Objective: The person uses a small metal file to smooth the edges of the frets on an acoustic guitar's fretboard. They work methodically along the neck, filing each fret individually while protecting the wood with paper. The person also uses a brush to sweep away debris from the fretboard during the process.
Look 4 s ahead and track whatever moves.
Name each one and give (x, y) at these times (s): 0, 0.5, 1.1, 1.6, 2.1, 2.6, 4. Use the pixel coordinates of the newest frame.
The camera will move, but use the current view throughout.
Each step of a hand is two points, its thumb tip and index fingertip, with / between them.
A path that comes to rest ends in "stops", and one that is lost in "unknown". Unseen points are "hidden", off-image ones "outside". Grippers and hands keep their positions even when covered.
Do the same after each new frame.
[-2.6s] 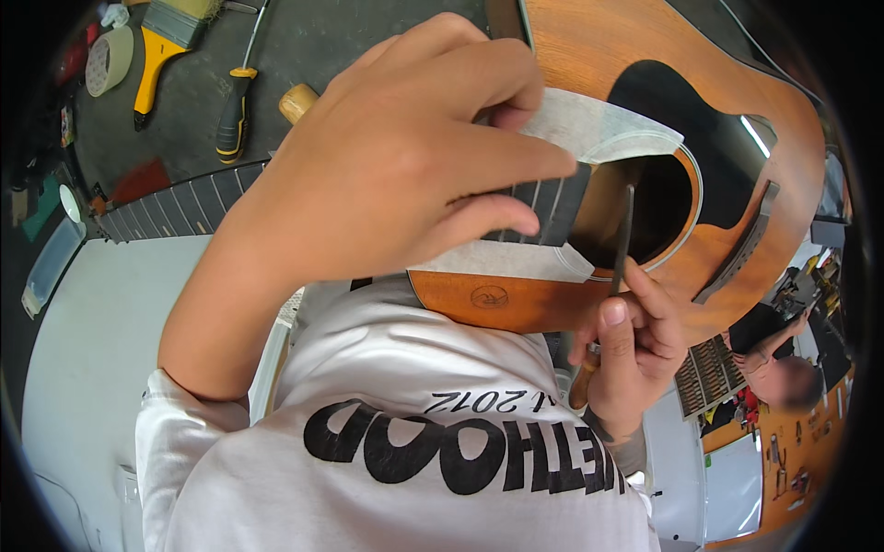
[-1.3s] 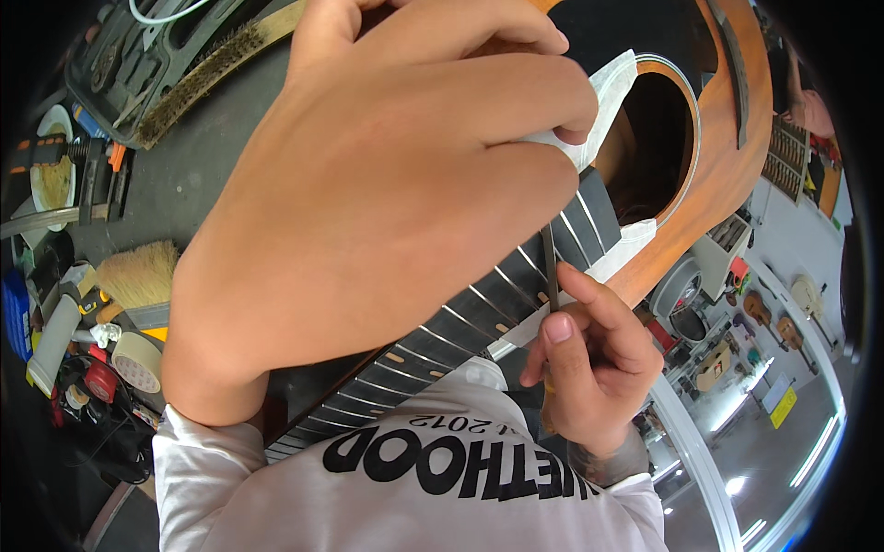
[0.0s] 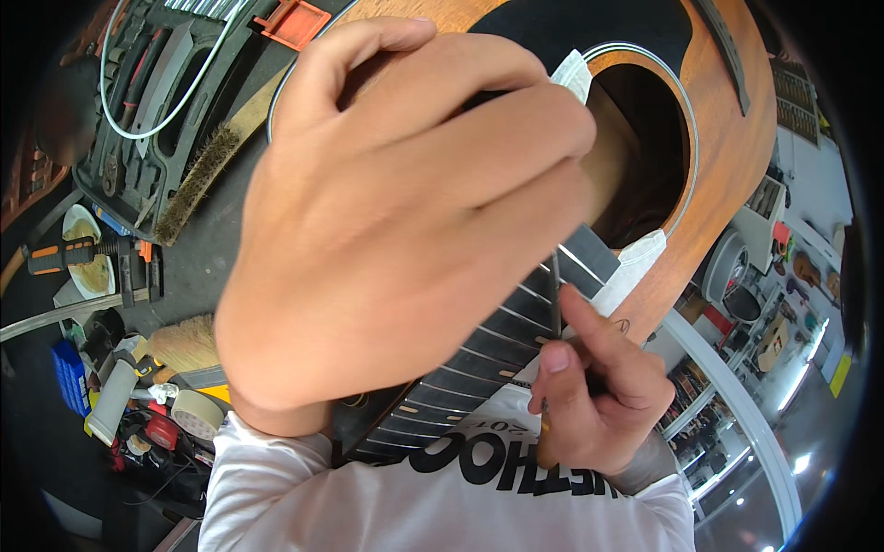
small metal file with wooden handle: (557, 320) (536, 335) (541, 337) (540, 335) (544, 335) (540, 335) hidden
left hand: (518, 234)/(516, 213) (495, 246)/(490, 217) (503, 244)/(499, 212) (501, 253)/(498, 220) (534, 269)/(528, 220) (517, 252)/(517, 214) (495, 275)/(499, 225)
right hand: (540, 347)/(550, 296) (540, 362)/(532, 309) (533, 363)/(532, 316) (536, 366)/(533, 314) (536, 372)/(538, 322) (531, 363)/(534, 314) (641, 292)/(610, 241)

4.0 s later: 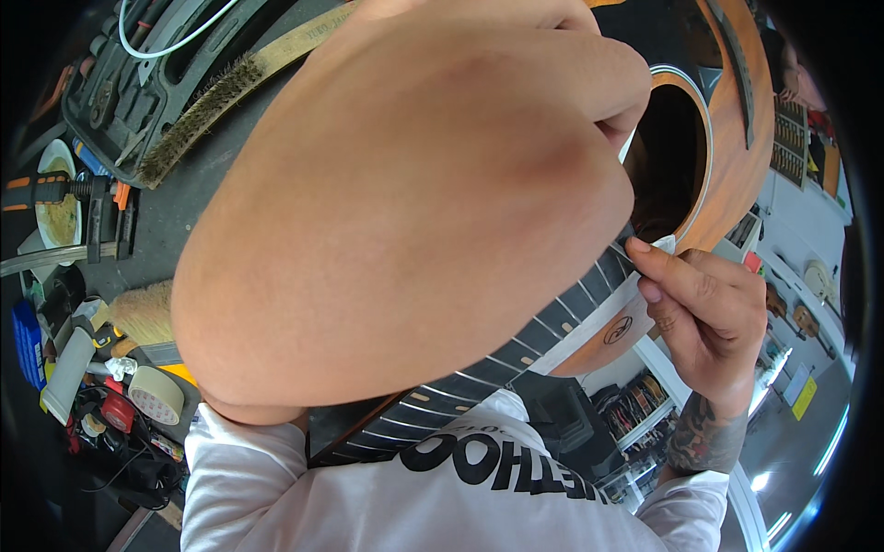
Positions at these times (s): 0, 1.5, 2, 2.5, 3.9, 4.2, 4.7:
small metal file with wooden handle: hidden hidden (681, 291) (639, 300) (651, 232) (648, 232) (674, 239)
left hand: (528, 258)/(541, 208) (538, 277)/(562, 209) (536, 294)/(572, 214) (536, 313)/(552, 248) (616, 284)/(563, 239) (615, 284)/(560, 241) (621, 284)/(571, 236)
right hand: (647, 292)/(631, 240) (645, 302)/(625, 244) (674, 311)/(676, 257) (642, 343)/(646, 297) (680, 269)/(659, 241) (687, 266)/(666, 240) (701, 279)/(682, 242)

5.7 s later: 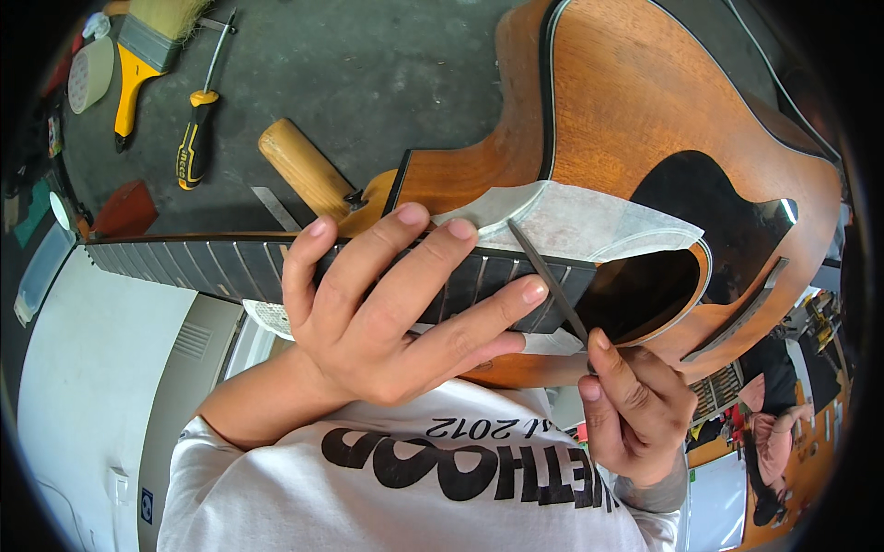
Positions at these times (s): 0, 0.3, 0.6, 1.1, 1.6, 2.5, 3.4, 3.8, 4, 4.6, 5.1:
small metal file with wooden handle: (572, 315) (604, 342) (571, 340) (573, 297) (590, 341) (605, 344) (613, 338) (594, 322) (601, 295) (591, 333) (658, 352)
left hand: (510, 351)/(523, 284) (510, 349)/(524, 284) (509, 349)/(524, 283) (510, 345)/(526, 280) (514, 346)/(528, 279) (519, 345)/(533, 274) (524, 342)/(538, 271) (524, 342)/(537, 271) (525, 343)/(534, 270) (523, 346)/(536, 272) (527, 332)/(541, 250)
right hand: (581, 378)/(589, 335) (594, 395)/(608, 356) (563, 395)/(575, 357) (597, 369)/(602, 325) (586, 401)/(593, 359) (598, 407)/(608, 361) (598, 388)/(615, 347) (584, 382)/(595, 342) (606, 368)/(615, 320) (574, 392)/(588, 349) (621, 398)/(646, 361)

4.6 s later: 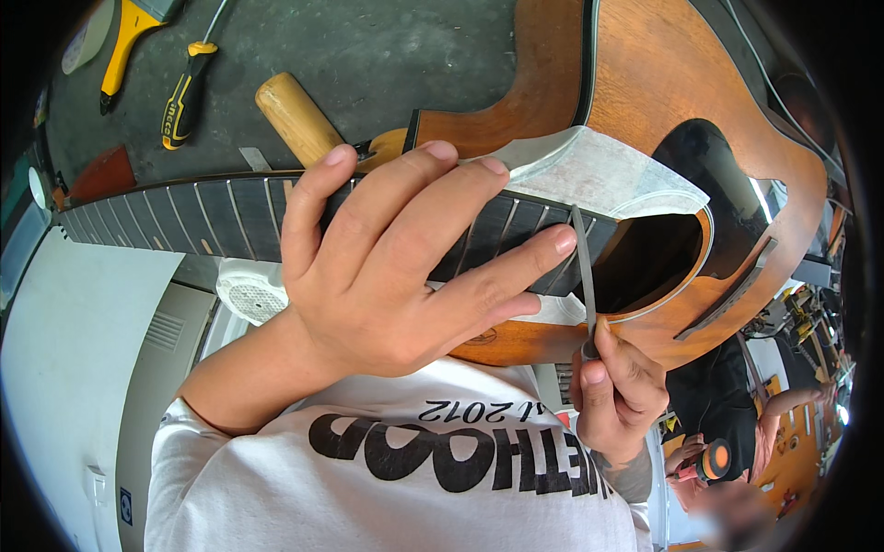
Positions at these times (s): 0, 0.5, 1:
small metal file with wooden handle: (590, 304) (656, 323) (577, 341)
left hand: (529, 311)/(547, 231) (533, 296)/(552, 209) (443, 233)/(489, 123)
right hand: (573, 365)/(588, 319) (620, 370)/(645, 331) (551, 382)/(584, 332)

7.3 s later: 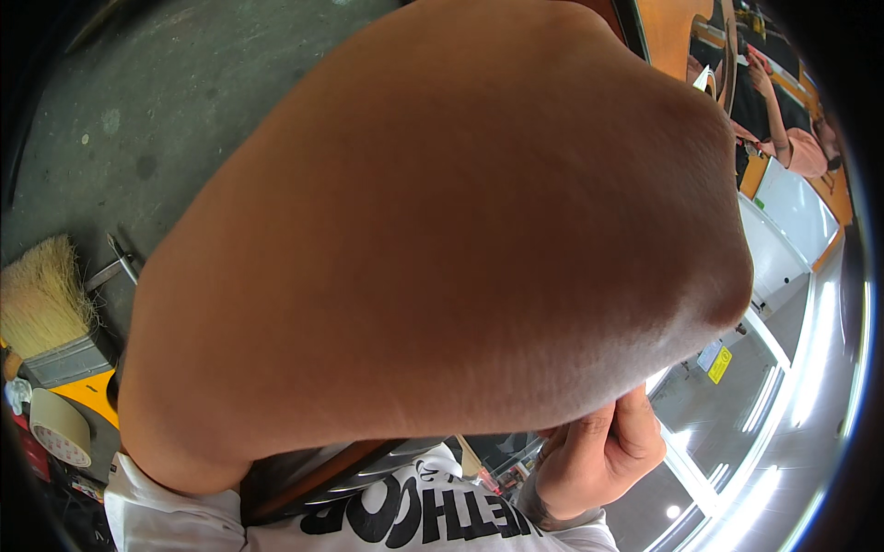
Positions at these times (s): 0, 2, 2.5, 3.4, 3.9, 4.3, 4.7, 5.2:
small metal file with wooden handle: hidden hidden (645, 406) (650, 320) (608, 323) (615, 302) (615, 320) (677, 278)
right hand: (580, 380)/(614, 329) (591, 371)/(627, 318) (687, 356)/(676, 280) (652, 362)/(644, 288) (570, 384)/(598, 332) (590, 357)/(608, 300) (584, 369)/(610, 317) (657, 357)/(656, 284)

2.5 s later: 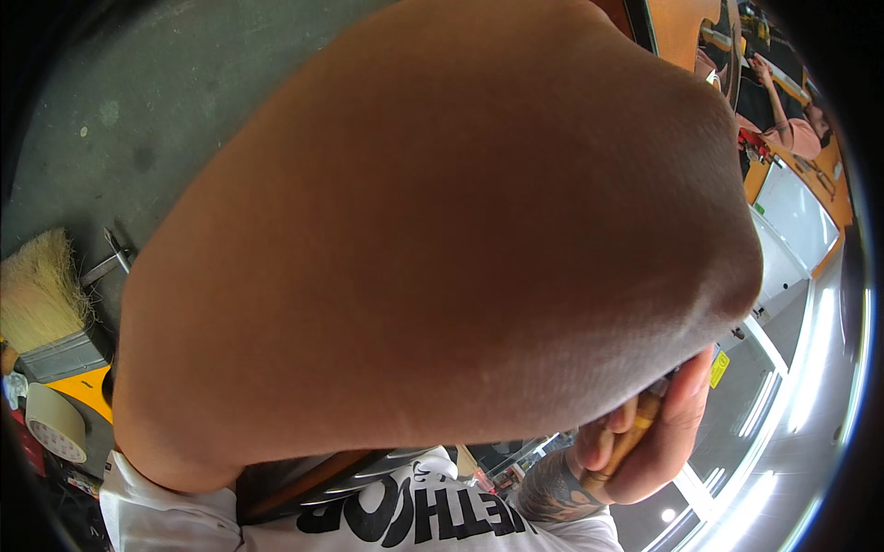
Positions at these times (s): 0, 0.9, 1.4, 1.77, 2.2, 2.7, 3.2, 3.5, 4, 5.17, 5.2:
small metal file with wooden handle: (644, 411) (650, 324) (608, 325) (614, 305) (614, 323) (678, 281) (643, 346) (618, 382) (574, 435) hidden hidden
right hand: (686, 361)/(677, 284) (651, 367)/(645, 291) (568, 387)/(596, 335) (588, 360)/(607, 302) (582, 372)/(609, 320) (656, 362)/(657, 287) (589, 373)/(625, 322) (627, 366)/(603, 373) (615, 388)/(649, 323) (593, 383)/(627, 331) (593, 381)/(627, 330)

